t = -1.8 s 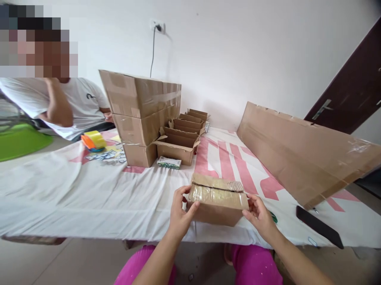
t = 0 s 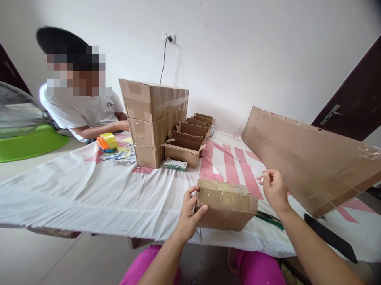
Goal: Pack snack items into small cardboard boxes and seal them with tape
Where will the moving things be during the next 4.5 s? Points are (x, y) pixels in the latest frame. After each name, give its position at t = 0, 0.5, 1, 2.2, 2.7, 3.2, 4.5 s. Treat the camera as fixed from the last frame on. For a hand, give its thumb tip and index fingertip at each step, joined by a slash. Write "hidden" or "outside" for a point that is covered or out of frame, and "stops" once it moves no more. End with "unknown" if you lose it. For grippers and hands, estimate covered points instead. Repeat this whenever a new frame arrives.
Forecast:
left hand: (206, 204)/(205, 205) (206, 203)/(205, 201) (206, 204)/(205, 195) (206, 204)/(205, 197) (205, 204)/(203, 196) (207, 203)/(201, 192) (210, 205)/(200, 191)
right hand: (263, 175)/(262, 176) (242, 217)/(232, 215) (244, 210)/(234, 213) (248, 207)/(243, 201) unknown

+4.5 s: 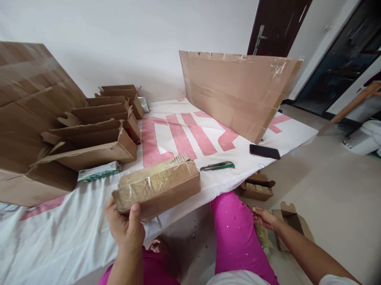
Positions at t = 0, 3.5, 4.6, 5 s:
small taped cardboard box with a torn patch: (158, 189) (161, 190) (154, 196) (148, 201)
left hand: (138, 203)/(124, 193) (136, 191)/(138, 184) (135, 194)/(139, 185) (124, 205)/(132, 198)
right hand: (252, 208)/(253, 212) (239, 169)/(239, 166) (155, 172)/(151, 174) (163, 196)/(157, 187)

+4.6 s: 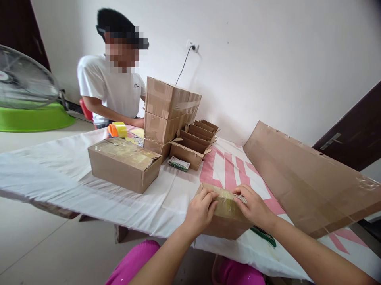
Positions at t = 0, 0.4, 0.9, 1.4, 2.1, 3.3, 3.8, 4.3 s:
left hand: (215, 201)/(218, 197) (215, 205)/(217, 203) (214, 218)/(216, 219) (215, 216)/(220, 212) (219, 217)/(217, 213) (218, 219)/(217, 217) (208, 205)/(199, 183) (205, 205)/(194, 194)
right hand: (237, 197)/(234, 196) (229, 218)/(228, 207) (238, 225)/(237, 230) (241, 198)/(236, 201) (227, 205)/(224, 199) (234, 185)/(230, 182) (233, 187)/(232, 191) (229, 211)/(232, 194)

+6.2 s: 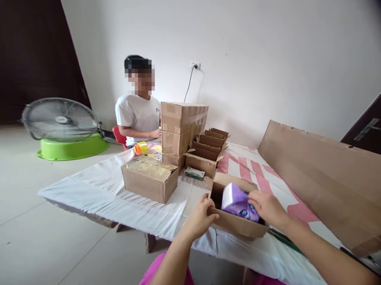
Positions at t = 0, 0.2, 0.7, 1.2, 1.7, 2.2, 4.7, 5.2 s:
small taped cardboard box with a torn patch: (236, 207) (211, 190) (201, 187) (201, 187) (201, 184) (204, 185) (215, 161) (214, 160)
purple soft packet: (239, 202) (264, 179) (244, 228) (272, 194) (261, 185) (251, 194) (236, 218) (226, 207)
left hand: (214, 216)/(215, 212) (194, 200)/(196, 195) (235, 227)/(228, 217) (248, 232)/(241, 204) (220, 201)/(221, 202) (248, 197)/(234, 179) (214, 171)/(208, 168) (221, 206)/(224, 190)
right hand: (250, 199)/(250, 205) (279, 183)/(276, 185) (258, 236)/(256, 226) (277, 207)/(277, 202) (268, 187)/(266, 181) (259, 196)/(257, 192) (246, 224)/(243, 215) (243, 225)/(242, 214)

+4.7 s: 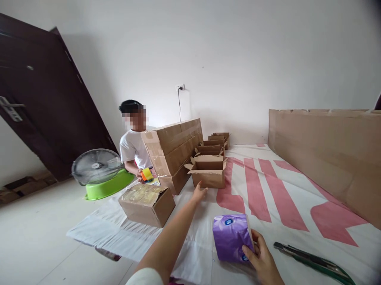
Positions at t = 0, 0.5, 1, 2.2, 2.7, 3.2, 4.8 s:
purple soft packet: (232, 237) (219, 225) (202, 191) stops
small cardboard box with yellowish tape: (146, 204) (146, 204) (146, 204) hidden (253, 237) (258, 239) (253, 236)
green utility knife: (313, 263) (313, 263) (313, 263) (313, 263) (313, 263) (313, 263) (304, 212)
left hand: (209, 184)/(204, 180) (215, 224)/(218, 204) (204, 203)/(206, 192) unknown
right hand: (245, 244)/(246, 231) (243, 245)/(246, 229) (244, 247)/(243, 237) (244, 245)/(242, 240) (293, 261)/(281, 232) (288, 247)/(285, 233) (286, 219)/(279, 227)

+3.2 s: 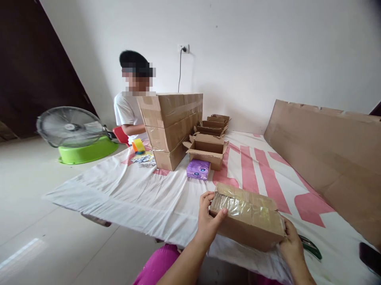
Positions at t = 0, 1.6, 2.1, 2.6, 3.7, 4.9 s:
small cardboard box with yellowish tape: (247, 217) (244, 215) (244, 222) (254, 220) (255, 221) (240, 218)
green utility knife: (310, 246) (316, 203) (297, 220) (300, 253) stops
left hand: (225, 208)/(218, 198) (217, 202)/(219, 200) (216, 218)/(217, 222) (203, 198)/(205, 194) (208, 209)/(214, 207) (235, 241)/(242, 245)
right hand: (276, 226)/(273, 215) (288, 206)/(279, 211) (298, 226)/(289, 212) (281, 223)/(277, 219) (283, 232)/(288, 210) (309, 255)/(314, 267)

